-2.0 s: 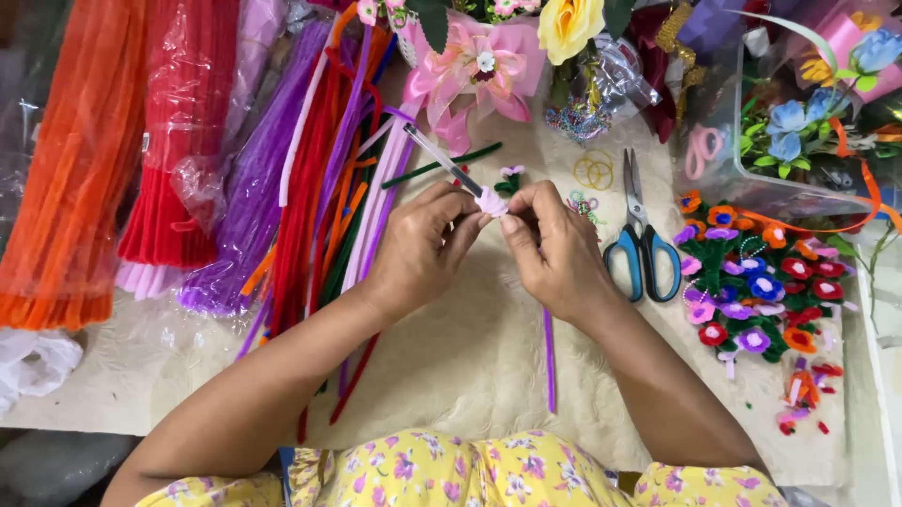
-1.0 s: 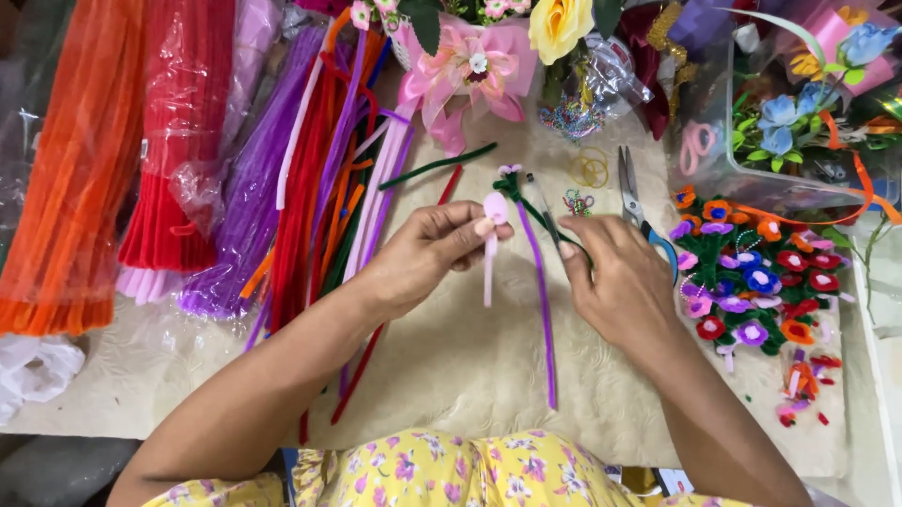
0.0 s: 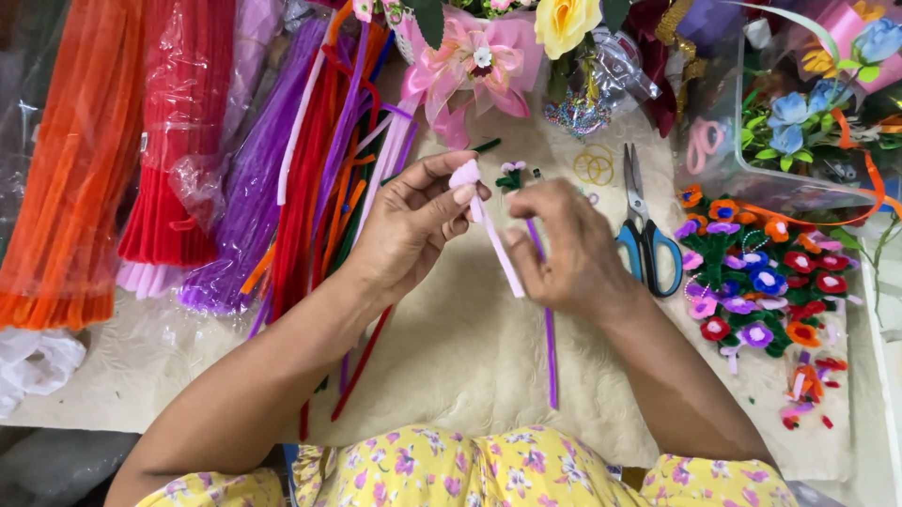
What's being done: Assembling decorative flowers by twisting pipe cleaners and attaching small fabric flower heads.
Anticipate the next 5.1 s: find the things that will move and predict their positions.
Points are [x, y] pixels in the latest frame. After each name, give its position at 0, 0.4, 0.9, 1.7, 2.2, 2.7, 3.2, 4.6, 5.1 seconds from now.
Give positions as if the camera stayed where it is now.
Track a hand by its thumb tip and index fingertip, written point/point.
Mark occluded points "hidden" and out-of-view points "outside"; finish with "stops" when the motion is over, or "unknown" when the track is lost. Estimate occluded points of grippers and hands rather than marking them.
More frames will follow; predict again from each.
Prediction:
light pink pipe cleaner: [471, 189] [483, 201] [492, 211] [517, 244] [512, 230] [510, 220] [500, 206] [482, 192] [456, 187]
left hand: [470, 192]/[472, 156] [486, 205]/[485, 169] [492, 216]/[500, 186] [509, 245]/[525, 230] [505, 232]/[507, 213] [498, 223]/[497, 206] [486, 203]/[486, 184] [484, 195]/[482, 163] [452, 166]/[456, 151]
right hand: [508, 226]/[510, 206] [528, 236]/[517, 225] [535, 224]/[538, 249] [536, 235]/[549, 257] [527, 218]/[548, 244] [537, 209]/[535, 220] [532, 205]/[528, 215] [470, 243]/[467, 256] [483, 244]/[485, 266]

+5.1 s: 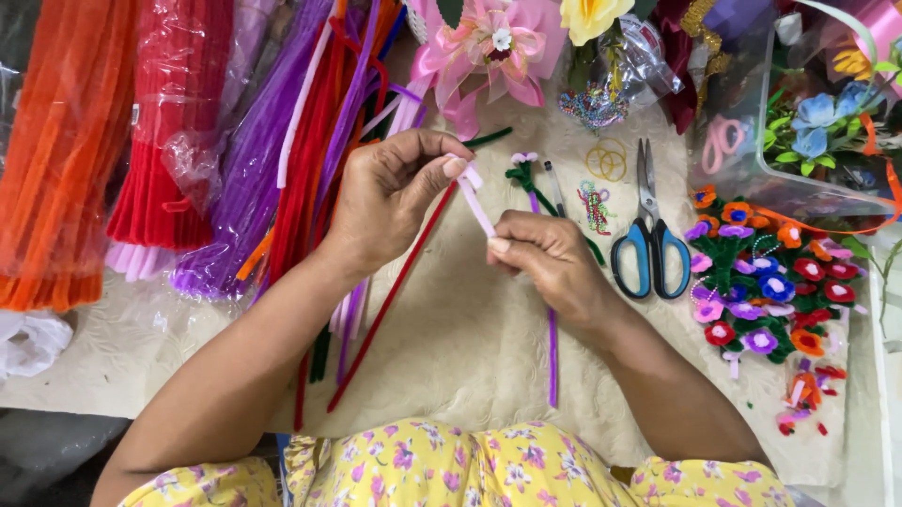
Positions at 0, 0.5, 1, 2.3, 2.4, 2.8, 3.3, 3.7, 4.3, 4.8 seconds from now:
light pink pipe cleaner: [467, 180] [482, 192] [499, 207] [491, 224] [494, 219] [500, 218] [495, 216] [488, 200] [497, 210] [502, 213]
left hand: [464, 158]/[468, 142] [466, 175]/[469, 167] [495, 198]/[499, 189] [499, 217]/[505, 218] [494, 213]/[499, 211] [521, 246]/[533, 187] [506, 231]/[508, 211] [500, 218]/[495, 216] [500, 228]/[495, 221] [507, 230]/[502, 226]
right hand: [491, 240]/[491, 263] [531, 233]/[531, 256] [494, 232]/[494, 253] [499, 233]/[507, 246] [503, 227]/[498, 237] [509, 229]/[499, 249] [506, 229]/[489, 242] [497, 223]/[484, 231] [518, 228]/[511, 202] [522, 233]/[515, 206]

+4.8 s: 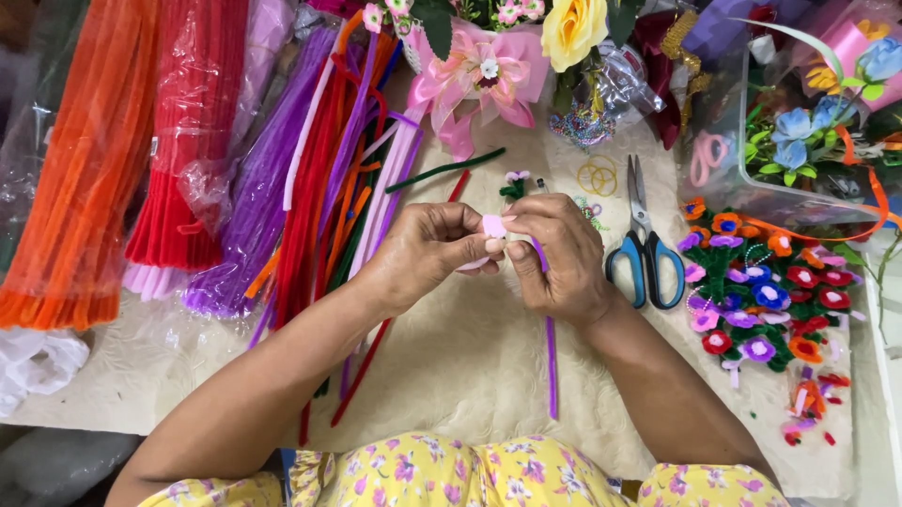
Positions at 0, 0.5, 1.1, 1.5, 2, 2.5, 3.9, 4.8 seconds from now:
light pink pipe cleaner: [495, 228] [501, 236] [501, 238] [501, 231] [505, 241] [503, 249] [527, 208] [538, 179]
left hand: [501, 244]/[497, 241] [504, 251]/[500, 243] [504, 257]/[503, 257] [487, 246]/[491, 251] [498, 238]/[510, 264] [502, 263]/[510, 266] [524, 221]/[530, 190] [554, 197]/[550, 163]
right hand: [513, 245]/[506, 221] [508, 254]/[515, 240] [512, 246]/[514, 238] [508, 235]/[517, 240] [519, 241]/[525, 239] [517, 251]/[519, 249] [544, 206]/[536, 212] [565, 181]/[560, 183]

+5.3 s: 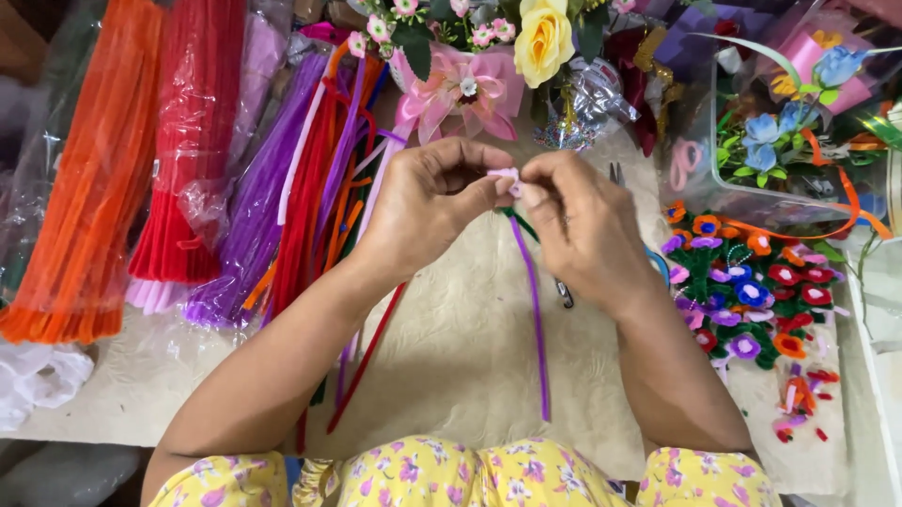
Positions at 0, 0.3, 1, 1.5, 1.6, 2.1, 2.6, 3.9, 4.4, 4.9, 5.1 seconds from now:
light pink pipe cleaner: [509, 180] [518, 186] [525, 198] [532, 194] [529, 191] [530, 203] [520, 209] [518, 186] stops
left hand: [511, 184]/[515, 159] [506, 191]/[518, 164] [512, 202]/[521, 186] [504, 212]/[521, 204] [509, 214]/[517, 199] [516, 207]/[519, 194] [518, 189]/[519, 184] [530, 195]/[531, 174] [527, 197]/[532, 173] stops
right hand: [532, 187]/[526, 176] [529, 196]/[529, 192] [539, 201]/[534, 207] [546, 194]/[538, 200] [545, 195]/[538, 204] [534, 202]/[535, 211] [538, 193]/[533, 200] [542, 195]/[535, 203] [535, 200]/[525, 198] stops

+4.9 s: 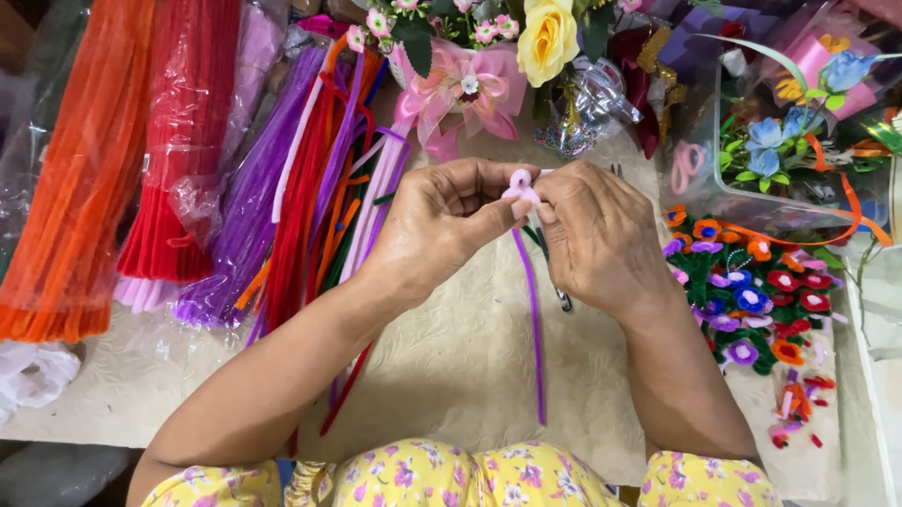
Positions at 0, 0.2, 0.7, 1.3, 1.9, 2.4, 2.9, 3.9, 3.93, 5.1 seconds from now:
light pink pipe cleaner: [520, 189] [518, 191] [522, 199] [517, 189] [519, 192] [517, 195] [528, 202] [522, 207] [521, 207] [499, 219]
left hand: [531, 203]/[533, 173] [529, 206]/[534, 179] [523, 214]/[530, 186] [520, 183]/[522, 178] [528, 190]/[533, 179] [532, 213]/[538, 180] [532, 204]/[537, 180] [522, 198]/[525, 199] [520, 198]/[524, 200] [500, 217]/[510, 208]
right hand: [539, 199]/[531, 199] [538, 198]/[527, 200] [543, 192]/[546, 204] [566, 185]/[558, 191] [529, 199]/[531, 204] [538, 200]/[538, 208] [544, 203]/[546, 208] [540, 210]/[539, 210] [540, 210]/[538, 210] [506, 233]/[497, 230]

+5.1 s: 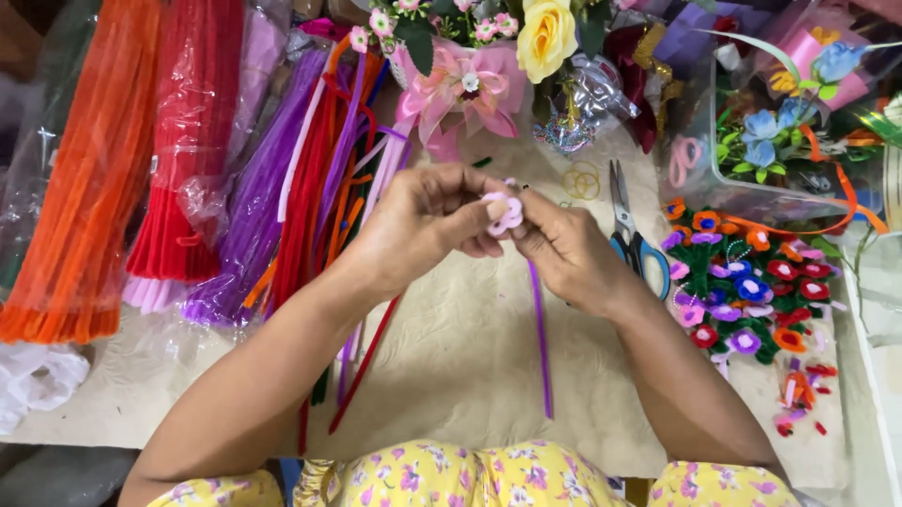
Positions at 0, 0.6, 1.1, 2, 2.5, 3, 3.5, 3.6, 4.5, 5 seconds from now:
light pink pipe cleaner: [502, 213] [486, 244] [458, 258] [477, 269] [483, 264] [480, 258] [478, 262] [471, 262] [478, 277] [477, 268]
left hand: [503, 210]/[512, 202] [485, 283]/[490, 232] [483, 269]/[476, 256] [472, 261]/[489, 249] [474, 261]/[481, 248] [477, 261]/[477, 242] [480, 261]/[489, 242] [460, 259]/[472, 237] [462, 271]/[485, 240] [464, 264]/[458, 215]
right hand: [508, 227]/[499, 225] [497, 262]/[486, 271] [481, 266]/[475, 280] [500, 278]/[469, 250] [475, 275]/[479, 284] [489, 253]/[488, 278] [486, 262]/[486, 282] [492, 246]/[467, 247] [486, 272]/[489, 271] [492, 261]/[489, 267]

